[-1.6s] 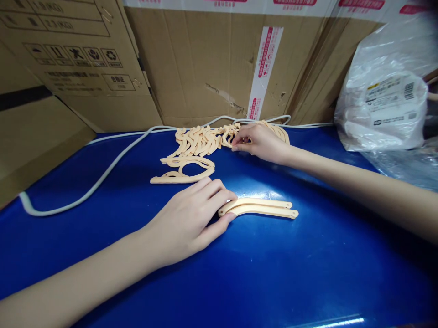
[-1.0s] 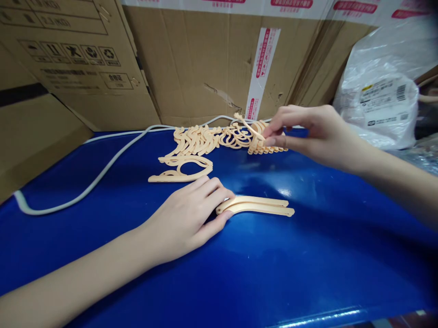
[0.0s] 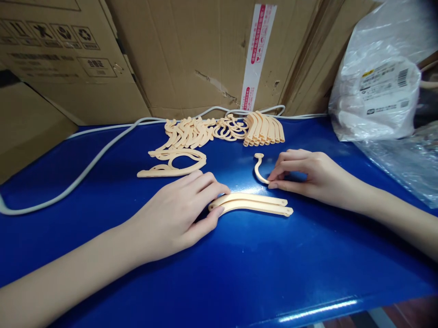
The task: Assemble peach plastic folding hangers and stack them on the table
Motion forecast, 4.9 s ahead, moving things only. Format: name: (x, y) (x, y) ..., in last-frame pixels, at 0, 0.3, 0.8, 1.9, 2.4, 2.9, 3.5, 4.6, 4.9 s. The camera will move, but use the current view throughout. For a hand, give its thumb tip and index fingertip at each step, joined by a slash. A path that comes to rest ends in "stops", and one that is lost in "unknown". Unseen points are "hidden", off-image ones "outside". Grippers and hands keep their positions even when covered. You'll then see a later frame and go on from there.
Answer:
small peach hanger clip piece: hidden hidden hidden hidden hidden (194, 113) (235, 164) (234, 156) (234, 156)
small peach hanger clip piece: hidden hidden hidden hidden hidden hidden hidden (214, 124) (212, 135)
left hand: (221, 206)/(228, 200) (220, 204)/(229, 190) (218, 201)/(226, 184) (229, 195)/(221, 170) (192, 134)/(177, 138) (191, 121)/(182, 129) (227, 171)/(219, 175) (210, 131)/(201, 134) (208, 141)/(200, 145)
right hand: (270, 185)/(270, 185) (269, 184)/(269, 182) (238, 137)/(232, 131) (276, 170)/(264, 167) (284, 169)/(274, 167) (283, 175)/(275, 174) (283, 177)/(275, 176) (288, 178)/(279, 177) (287, 177)/(277, 177)

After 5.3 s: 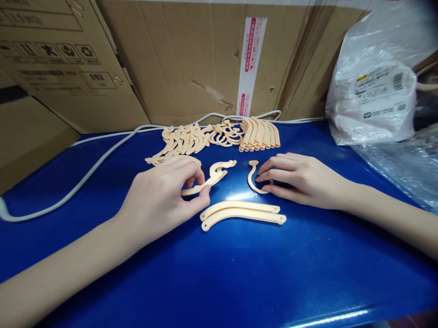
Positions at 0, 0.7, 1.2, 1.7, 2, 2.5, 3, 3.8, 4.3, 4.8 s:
peach plastic hanger hook: (250, 179) (250, 179) (250, 179) (250, 179) (250, 182) (248, 184) (266, 159) (236, 151) (240, 155) (244, 157)
peach curved hanger arm: (244, 214) (244, 214) (244, 214) (244, 214) (244, 214) (243, 215) (249, 224) (196, 190) (213, 189) (214, 190)
small peach hanger clip piece: (207, 185) (210, 186) (215, 180) (213, 181) (217, 177) stops
left hand: (203, 184)/(195, 189) (211, 187)/(205, 182) (215, 195)/(219, 182) (213, 190)/(217, 175) (220, 222)/(216, 211) (216, 216)/(216, 214) (216, 215)/(212, 218) (189, 153)/(196, 166) (207, 187)/(203, 200) (216, 196)/(214, 195)
right hand: (265, 189)/(258, 186) (248, 193)/(235, 177) (251, 191)/(240, 181) (260, 174)/(247, 171) (260, 172)/(245, 170) (258, 173)/(255, 172) (264, 166)/(267, 172) (224, 166)/(231, 176) (230, 174)/(233, 171) (233, 174)/(231, 154)

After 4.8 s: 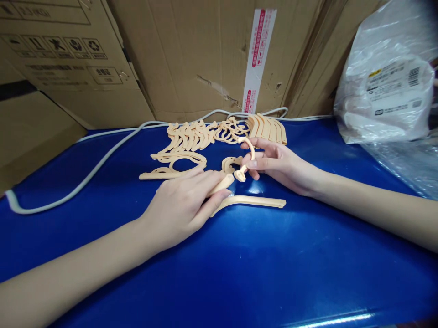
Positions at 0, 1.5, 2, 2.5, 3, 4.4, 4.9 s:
peach plastic hanger hook: (252, 152) (247, 156) (250, 156) (255, 154) (231, 130) (230, 153) (229, 153)
peach curved hanger arm: (220, 186) (228, 191) (230, 193) (231, 194) (195, 187) (189, 216) (190, 215)
peach curved hanger arm: (247, 200) (247, 200) (247, 200) (247, 200) (226, 206) (236, 191) (232, 195)
left hand: (227, 190)/(224, 189) (227, 194)/(231, 180) (228, 197)/(230, 182) (230, 198)/(229, 184) (216, 181)/(220, 171) (227, 184)/(224, 187) (227, 185)/(216, 192)
right hand: (246, 167)/(241, 147) (242, 175)/(230, 153) (242, 172)/(229, 140) (249, 169)/(232, 133) (232, 204)/(222, 176) (236, 198)/(237, 191) (235, 201)/(230, 190)

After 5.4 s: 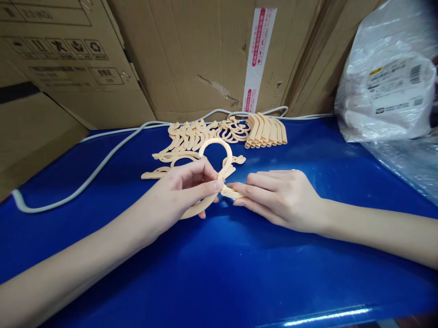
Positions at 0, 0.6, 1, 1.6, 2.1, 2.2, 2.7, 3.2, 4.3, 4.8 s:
peach plastic hanger hook: (229, 151) (230, 152) (232, 156) (238, 161) (238, 161) (236, 162) (228, 156) (225, 158) (244, 168) (243, 168)
peach curved hanger arm: (194, 210) (195, 211) (197, 211) (144, 204) (146, 197) (147, 196) (146, 194) (148, 191) (252, 207) (252, 197)
peach curved hanger arm: (233, 193) (234, 193) (234, 192) (238, 192) (250, 178) (250, 176) (236, 162) (237, 160) (244, 158) (238, 158)
left hand: (228, 184)/(217, 193) (229, 184)/(221, 191) (230, 184)/(221, 194) (220, 193)/(217, 199) (225, 195)/(213, 198) (225, 195)/(213, 198) (227, 195)/(212, 199) (236, 203)/(220, 197) (235, 210)/(226, 207) (230, 199)/(235, 192)
right hand: (236, 201)/(234, 190) (237, 200)/(246, 200) (237, 198)/(244, 199) (237, 197)/(240, 194) (234, 193)/(244, 168) (233, 196)/(239, 167) (240, 188)/(239, 182) (239, 190)/(229, 181) (255, 165)/(236, 154) (251, 162)/(245, 156)

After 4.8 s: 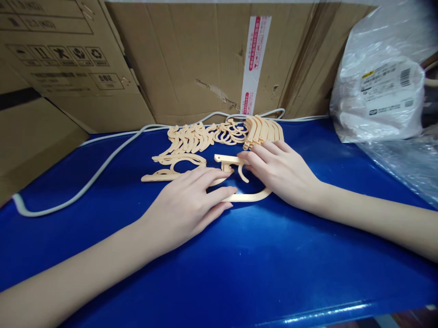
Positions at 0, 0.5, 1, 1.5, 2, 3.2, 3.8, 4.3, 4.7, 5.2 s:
peach plastic hanger hook: (241, 169) (247, 167) (243, 168) (243, 169) (243, 168) (242, 162) stops
peach curved hanger arm: (249, 198) (251, 191) (250, 190) (249, 191) (248, 190) (235, 189) stops
peach curved hanger arm: (236, 160) (240, 158) (238, 161) (238, 162) (238, 163) (249, 153) stops
small peach hanger clip piece: (225, 168) (227, 165) (211, 175) (204, 181) (215, 176) (213, 169) (214, 171) (215, 174) stops
small peach hanger clip piece: (220, 179) (217, 181) (213, 182) (207, 187) (219, 179) (211, 177) (214, 175) (216, 177) (218, 182) (220, 188)
left hand: (228, 200)/(233, 193) (228, 201)/(233, 172) (225, 202)/(217, 194) (222, 198)/(211, 201) (215, 192)/(215, 182) (205, 179)/(204, 174) (212, 177)/(205, 189) (212, 181)/(211, 182) (214, 187)/(212, 194) (228, 197)/(210, 194)
right hand: (248, 164)/(243, 158) (257, 159)/(252, 159) (255, 162)/(251, 161) (255, 162)/(251, 162) (256, 160)/(254, 161) (238, 195)/(242, 187) (239, 194)/(238, 186) (240, 192)/(238, 184) (240, 191)/(238, 183) (241, 196)/(241, 188)

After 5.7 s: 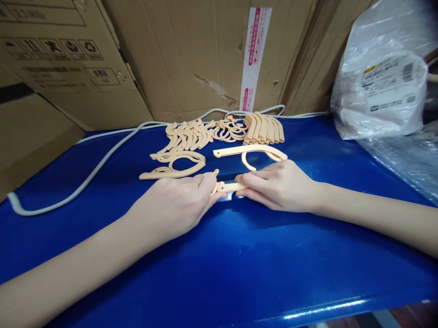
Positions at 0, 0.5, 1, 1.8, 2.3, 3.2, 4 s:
peach curved hanger arm: (250, 148) (250, 148) (251, 146) (248, 149) (248, 149) (247, 156) (247, 154)
left hand: (225, 194)/(204, 193) (223, 189)/(205, 199) (215, 180)/(206, 200) (227, 194)/(203, 194) (227, 194)/(203, 194) (221, 194)/(203, 195) (220, 192)/(203, 199)

